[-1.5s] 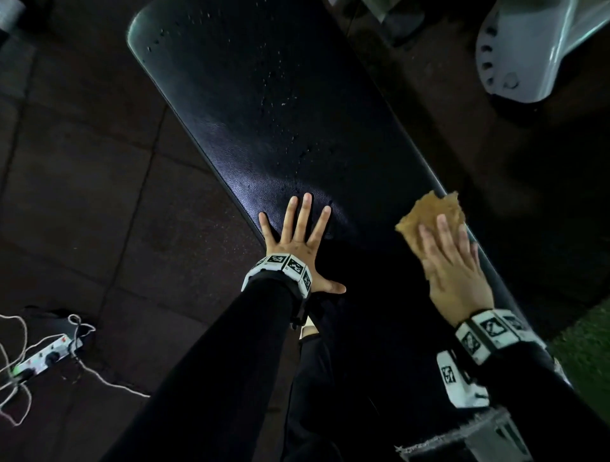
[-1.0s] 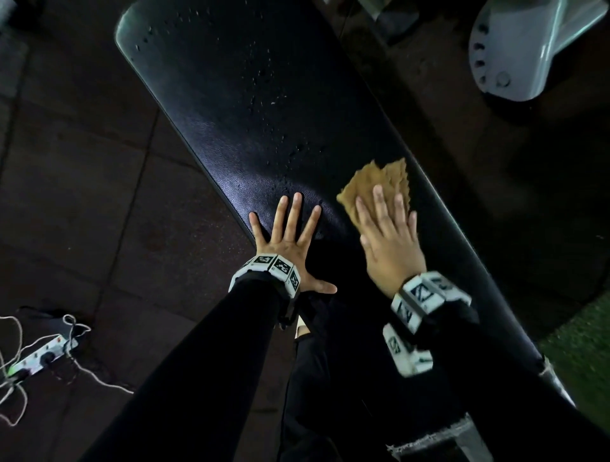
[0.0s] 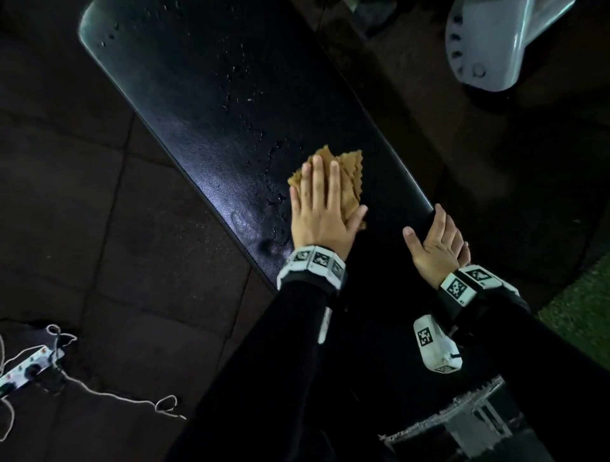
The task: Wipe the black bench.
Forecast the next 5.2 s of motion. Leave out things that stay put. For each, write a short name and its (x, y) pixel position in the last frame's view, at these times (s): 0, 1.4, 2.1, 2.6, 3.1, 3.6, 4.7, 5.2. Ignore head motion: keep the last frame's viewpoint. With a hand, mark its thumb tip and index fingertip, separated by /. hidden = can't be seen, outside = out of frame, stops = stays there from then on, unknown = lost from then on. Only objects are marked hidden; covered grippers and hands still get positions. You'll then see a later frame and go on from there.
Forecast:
tan cleaning cloth: (329, 183) (321, 232) (260, 248) (265, 263) (230, 218) (191, 164) (192, 111) (248, 213)
left hand: (363, 207)/(328, 169) (365, 249)/(325, 220) (288, 251)/(235, 252) (287, 259)/(240, 267) (250, 218)/(205, 222) (213, 167)/(164, 158) (214, 117)/(193, 89) (266, 224)/(246, 193)
right hand: (406, 228)/(438, 204) (407, 228)/(438, 204) (407, 226)/(438, 204) (406, 226)/(436, 203) (407, 229)/(436, 205) (378, 182)/(410, 162) stops

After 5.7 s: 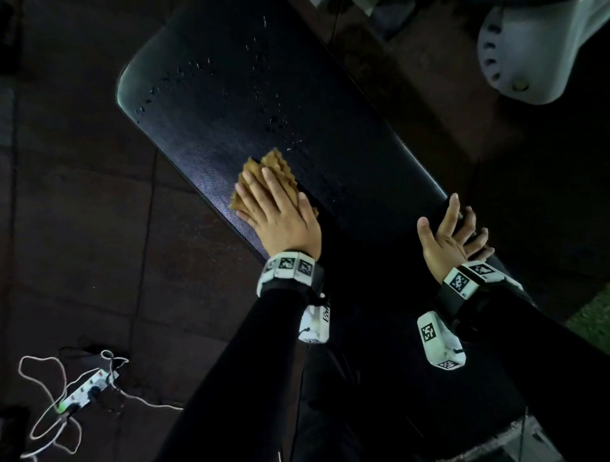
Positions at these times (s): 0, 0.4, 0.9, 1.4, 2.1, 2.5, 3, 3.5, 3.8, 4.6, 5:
tan cleaning cloth: (268, 186) (319, 219) (319, 219) (302, 163) (330, 185) (364, 138) (346, 133) (425, 180) (394, 140) (340, 81) (279, 3)
left hand: (302, 193)/(266, 173) (296, 199)/(262, 177) (251, 177)/(219, 150) (253, 177)/(220, 149) (253, 174)/(219, 147) (252, 173)/(218, 148) (253, 174)/(221, 148) (253, 173)/(221, 148) (253, 174)/(219, 147) (203, 103)/(160, 67) (202, 99)/(160, 66)
right hand: (420, 219)/(450, 195) (421, 219)/(451, 196) (415, 220)/(448, 194) (277, 179)/(271, 149) (302, 204)/(299, 176) (343, 152)/(346, 119) (326, 151)/(331, 107) (419, 185)/(441, 167) (384, 130)/(403, 125) (323, 75)/(346, 41) outside

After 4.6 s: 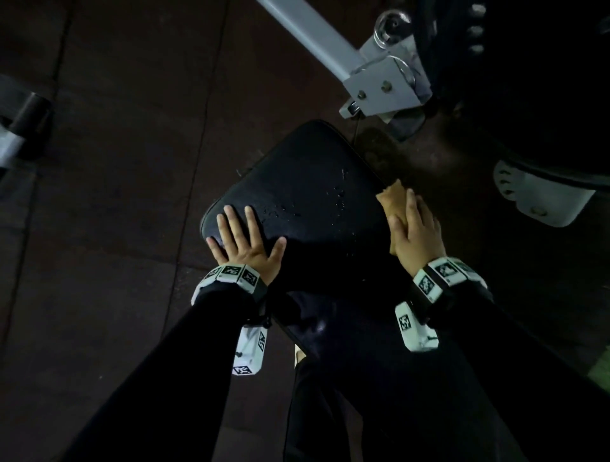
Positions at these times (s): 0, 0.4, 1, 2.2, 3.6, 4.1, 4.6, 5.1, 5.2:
tan cleaning cloth: (395, 208) (340, 144) (385, 212) (331, 144) (278, 268) (240, 207) (271, 267) (264, 290) (281, 313)
left hand: (282, 235)/(244, 205) (282, 233)/(246, 205) (283, 234)/(248, 205) (282, 233)/(246, 204) (309, 280)/(273, 259) (263, 214)/(231, 193) (298, 272)/(267, 252) (274, 293)/(238, 291) (292, 319)/(258, 315)
right hand: (394, 217)/(411, 189) (339, 152)/(346, 121) (381, 236)/(381, 202) (330, 168)/(327, 133) (390, 239)/(423, 216) stops

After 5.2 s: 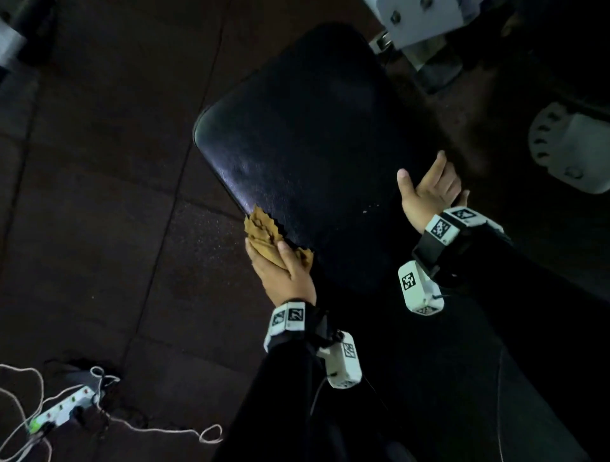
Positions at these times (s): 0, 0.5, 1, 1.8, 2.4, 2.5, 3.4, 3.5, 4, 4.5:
tan cleaning cloth: (272, 241) (251, 212) (258, 226) (208, 150) (291, 68) (281, 72) hidden hidden hidden (406, 150)
left hand: (281, 242)/(247, 237) (252, 211)/(230, 213) (256, 219)/(239, 220) (213, 141)/(181, 143) (297, 52)/(276, 37) (281, 61)/(262, 45) (402, 77)/(389, 75) (423, 114)/(410, 109) (440, 143)/(435, 129) (365, 156)/(370, 120)
right hand: (401, 172)/(443, 154) (401, 170)/(443, 152) (401, 171)/(443, 153) (399, 174)/(442, 155) (400, 174)/(440, 157) (399, 174)/(439, 156) (400, 173)/(441, 156) (400, 173)/(441, 156) (446, 173)/(456, 159) (408, 127)/(423, 118)

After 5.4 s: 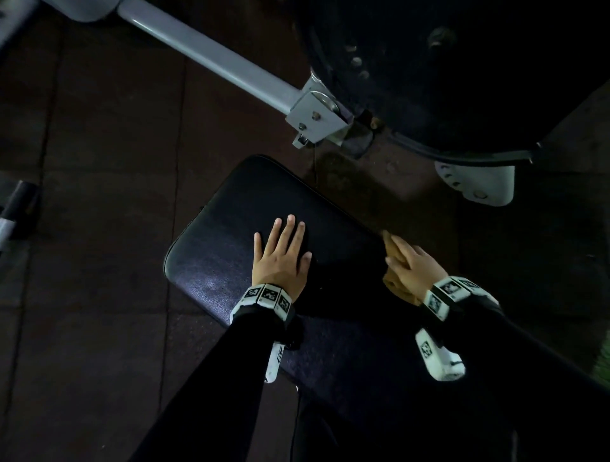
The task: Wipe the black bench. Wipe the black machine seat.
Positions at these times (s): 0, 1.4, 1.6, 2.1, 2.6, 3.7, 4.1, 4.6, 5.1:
tan cleaning cloth: (397, 269) outside outside hidden hidden hidden hidden hidden hidden
left hand: (307, 251)/(298, 219) (454, 375)/(449, 319) outside/(515, 386) unknown
right hand: (387, 257)/(392, 234) outside outside unknown

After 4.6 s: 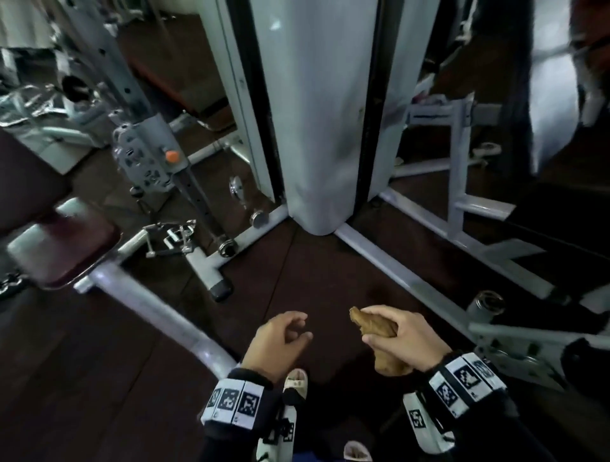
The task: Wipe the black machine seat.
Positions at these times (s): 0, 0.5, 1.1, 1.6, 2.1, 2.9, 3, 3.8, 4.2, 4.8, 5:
tan cleaning cloth: (382, 340) (393, 279) (513, 231) (526, 188) (554, 180) outside outside outside outside outside outside
left hand: (309, 334)/(308, 318) (345, 259)/(351, 248) (465, 207)/(471, 201) (490, 162)/(498, 159) (521, 161)/(529, 162) (608, 187)/outside outside (570, 227)/(585, 215) (568, 228)/(586, 214) (561, 228)/(585, 215) (561, 228)/(584, 215)
right hand: (363, 339)/(358, 313) (378, 276)/(386, 257) (496, 227)/(507, 211) (514, 188)/(526, 175) (536, 181)/(555, 168) outside outside (600, 244)/outside outside (609, 241)/outside (602, 230)/outside

